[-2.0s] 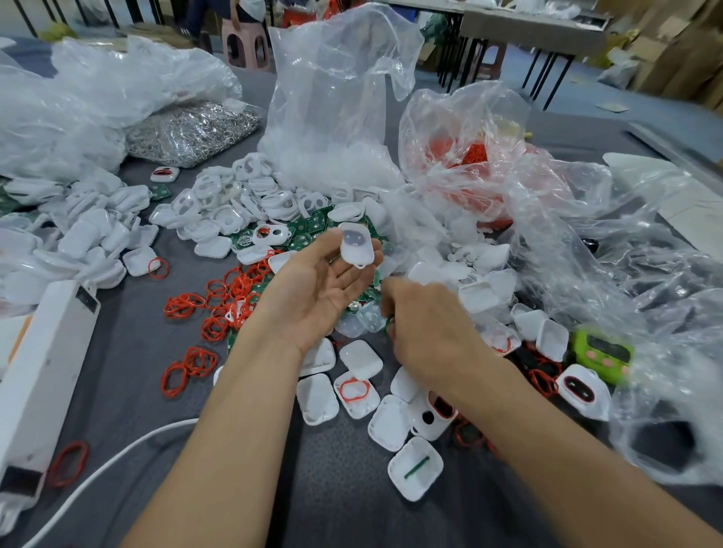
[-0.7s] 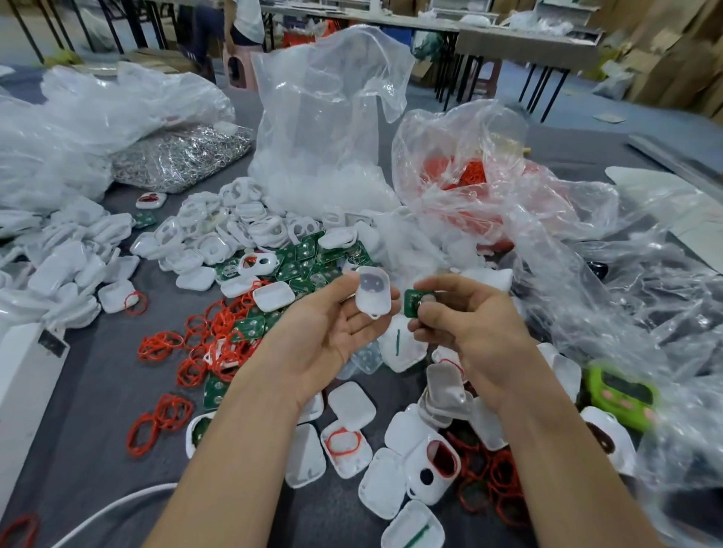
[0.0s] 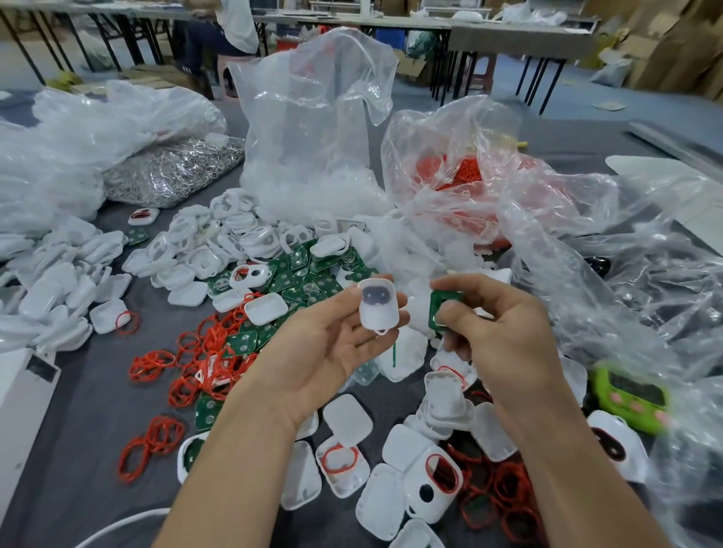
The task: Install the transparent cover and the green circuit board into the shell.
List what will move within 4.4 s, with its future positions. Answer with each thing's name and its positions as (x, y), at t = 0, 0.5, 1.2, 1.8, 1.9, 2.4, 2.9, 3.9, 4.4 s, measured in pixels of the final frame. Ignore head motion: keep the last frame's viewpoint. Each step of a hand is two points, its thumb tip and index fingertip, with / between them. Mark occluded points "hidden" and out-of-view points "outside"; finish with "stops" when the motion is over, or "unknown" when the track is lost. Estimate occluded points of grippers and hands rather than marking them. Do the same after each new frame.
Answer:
white shell with dark window: (378, 305) (385, 316) (393, 324) (395, 325) (395, 325) (393, 317) (398, 323) stops
green circuit board: (445, 310) (403, 288) (395, 318) (395, 317) (395, 317) (393, 313) (397, 319) stops
left hand: (365, 290)/(394, 284) (373, 293)/(408, 287) (385, 295)/(417, 296) (390, 296)/(419, 299) (388, 296)/(417, 301) (381, 295)/(418, 289) (392, 303)/(420, 293) (395, 349)/(426, 311) (402, 344)/(423, 313)
right hand: (441, 305)/(431, 285) (415, 280)/(418, 277) (403, 296)/(404, 298) (398, 296)/(405, 299) (396, 295)/(403, 296) (408, 292)/(409, 283) (399, 303)/(394, 290) (397, 312)/(394, 309) (409, 305)/(412, 292)

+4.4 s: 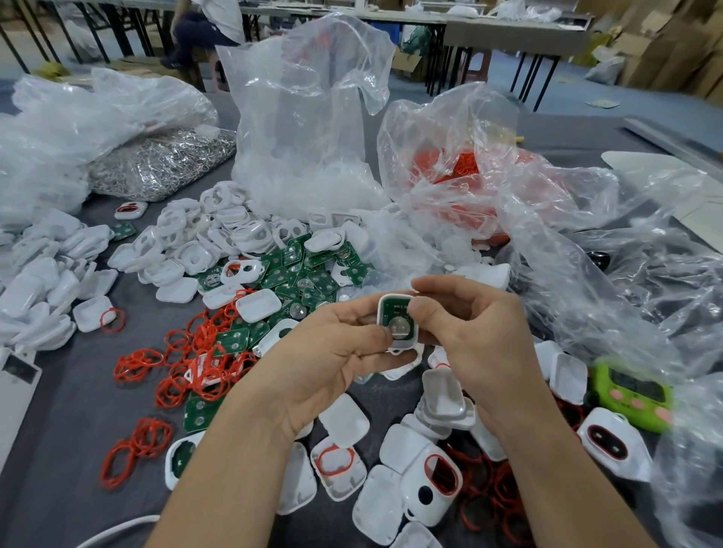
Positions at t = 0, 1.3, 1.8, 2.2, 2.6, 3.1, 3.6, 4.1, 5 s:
white shell with dark window: (396, 322) (396, 331) (398, 335) (399, 342) (394, 328) (392, 327) (368, 312) (361, 311) (354, 312)
green circuit board: (396, 318) (396, 323) (393, 324) (395, 333) (395, 318) (393, 317) (369, 306) (362, 305) (356, 306)
white plastic back cover: hidden hidden hidden hidden hidden hidden (418, 309) (418, 309) (433, 313)
left hand: (400, 341)/(421, 308) (395, 337)/(420, 316) (396, 344)/(425, 323) (396, 355)/(426, 329) (392, 336)/(418, 320) (390, 337)/(416, 318) (368, 317)/(386, 299) (365, 312)/(379, 297) (360, 311)/(374, 291)
right hand: (407, 301)/(410, 287) (402, 324)/(393, 307) (391, 317)/(390, 312) (392, 325)/(390, 312) (401, 332)/(398, 300) (389, 334)/(391, 305) (470, 297)/(465, 283) (470, 299)/(462, 284) (440, 329)/(422, 281)

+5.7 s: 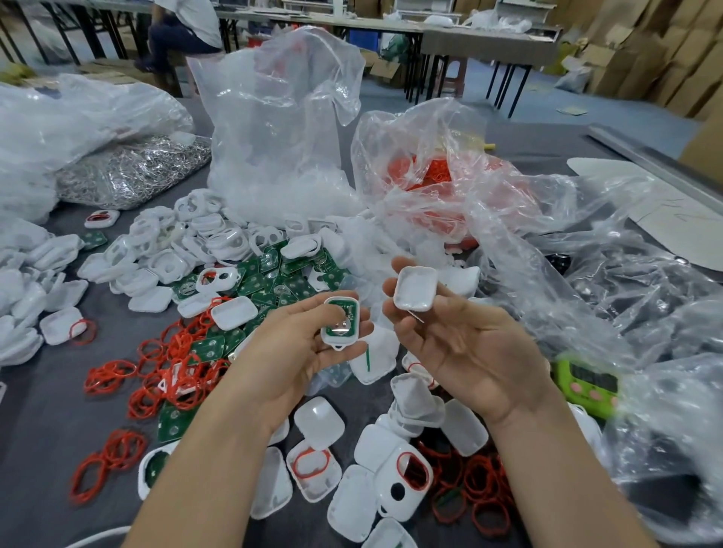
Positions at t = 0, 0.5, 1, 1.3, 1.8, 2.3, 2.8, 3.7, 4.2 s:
white shell with dark window: (340, 321) (342, 322) (351, 330) (357, 341) (362, 355) (362, 344) (354, 335) (358, 335) (358, 324)
green circuit board: (342, 316) (344, 318) (353, 325) (356, 337) (353, 352) (364, 338) (357, 330) (361, 330) (354, 314)
white plastic back cover: (415, 288) (413, 286) (392, 317) (376, 331) (371, 348) (382, 322) (408, 295) (398, 322) (373, 316)
left hand: (343, 320)/(363, 303) (344, 320)/(363, 302) (350, 319)/(373, 307) (345, 297)/(377, 319) (341, 292)/(387, 322) (360, 325)/(387, 321) (349, 320)/(374, 311) (352, 319)/(378, 311) (329, 281)/(373, 295)
right hand: (426, 296)/(391, 268) (424, 290)/(394, 273) (407, 337)/(371, 298) (406, 348)/(353, 309) (402, 356)/(342, 331) (393, 344)/(367, 303) (421, 281)/(389, 291) (386, 299)/(395, 310) (350, 328)/(366, 288)

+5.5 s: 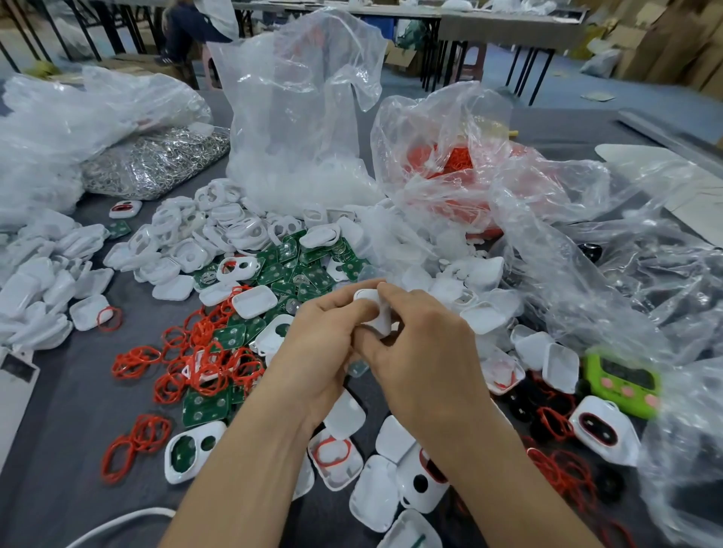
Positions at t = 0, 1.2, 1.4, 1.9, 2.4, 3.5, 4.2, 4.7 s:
white shell with dark window: (372, 312) (382, 319) (382, 320) (384, 299) (383, 302) (381, 301) (391, 299) (394, 311)
left hand: (377, 310)/(393, 287) (386, 314)/(408, 295) (386, 317)/(407, 297) (377, 298)/(383, 279) (384, 298)/(387, 281) (372, 310)/(370, 283) (370, 289)/(363, 266) (380, 305)/(395, 282)
right hand: (353, 327)/(363, 287) (394, 305)/(399, 308) (395, 308)/(401, 310) (388, 298)/(392, 287) (387, 300)/(386, 287) (388, 314)/(388, 313) (389, 312)/(374, 294) (387, 332)/(373, 306)

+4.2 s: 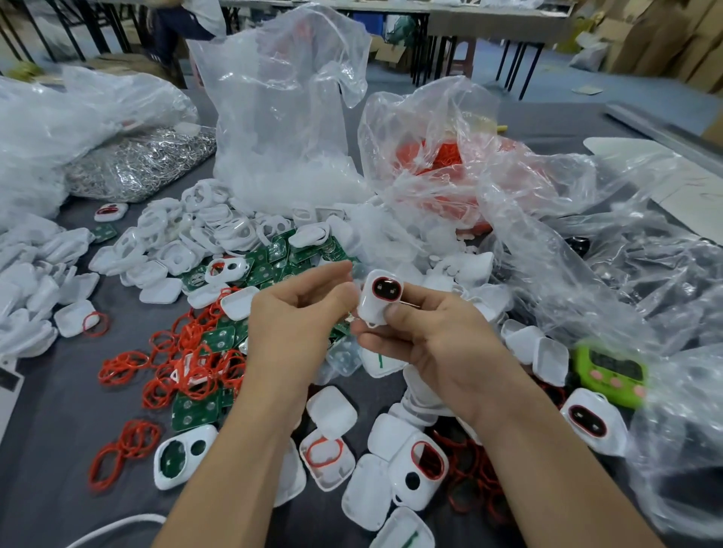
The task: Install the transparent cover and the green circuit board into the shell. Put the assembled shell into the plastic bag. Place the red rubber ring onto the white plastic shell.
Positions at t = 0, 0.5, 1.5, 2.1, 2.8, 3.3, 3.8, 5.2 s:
white shell with dark window: (380, 297) (383, 309) (376, 317) (409, 307) outside (608, 528) (566, 478) (566, 478)
large clear plastic bag: (679, 433) (679, 433) (679, 433) (679, 433) hidden (707, 452) stops
left hand: (358, 287)/(351, 265) (369, 303)/(384, 280) (370, 305)/(387, 291) (383, 297)/(397, 283) outside (626, 381)/(674, 387) (378, 316)/(392, 293) (290, 318)/(298, 273)
right hand: (378, 310)/(363, 293) (377, 330)/(362, 304) (377, 314)/(360, 307) (407, 306)/(392, 301) outside (607, 525)/outside (525, 363)/(500, 334) (343, 304)/(320, 285)

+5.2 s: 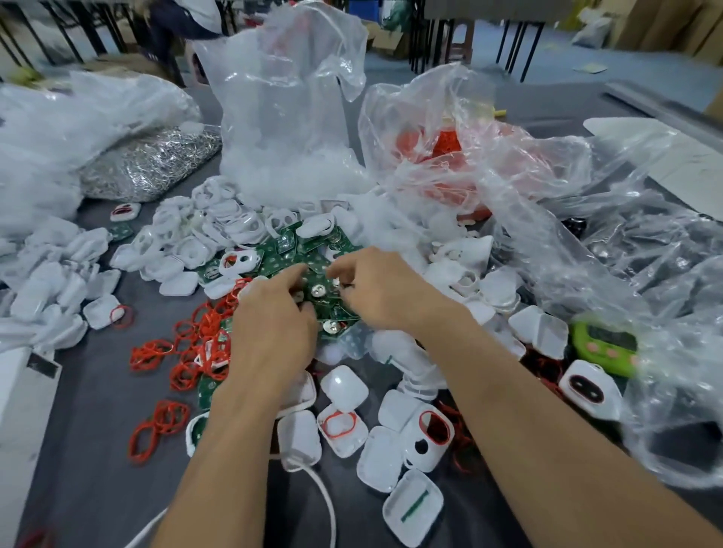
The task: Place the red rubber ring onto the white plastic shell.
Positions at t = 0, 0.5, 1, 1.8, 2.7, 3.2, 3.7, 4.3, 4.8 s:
white shell with open holes: hidden (306, 323) (321, 311) (343, 293) (397, 309) (390, 302) (391, 300) (398, 303) (389, 311)
red rubber ring: hidden hidden hidden (428, 332) (403, 292) (394, 297) (394, 292) (423, 275) (391, 297)
left hand: (301, 304)/(307, 262) (271, 286)/(270, 237) (338, 288)/(349, 270) (348, 292)/(349, 282) (408, 314)/(404, 291) (399, 295)/(396, 288) (400, 304)/(398, 289) (388, 300)/(402, 281) (394, 309)/(418, 301)
right hand: (351, 290)/(328, 273) (331, 287)/(324, 283) (348, 317)/(333, 282) (428, 324)/(437, 329) (409, 289)/(410, 292) (403, 296)/(396, 288) (407, 294)/(404, 295) (423, 269)/(423, 274) (393, 290)/(396, 289)

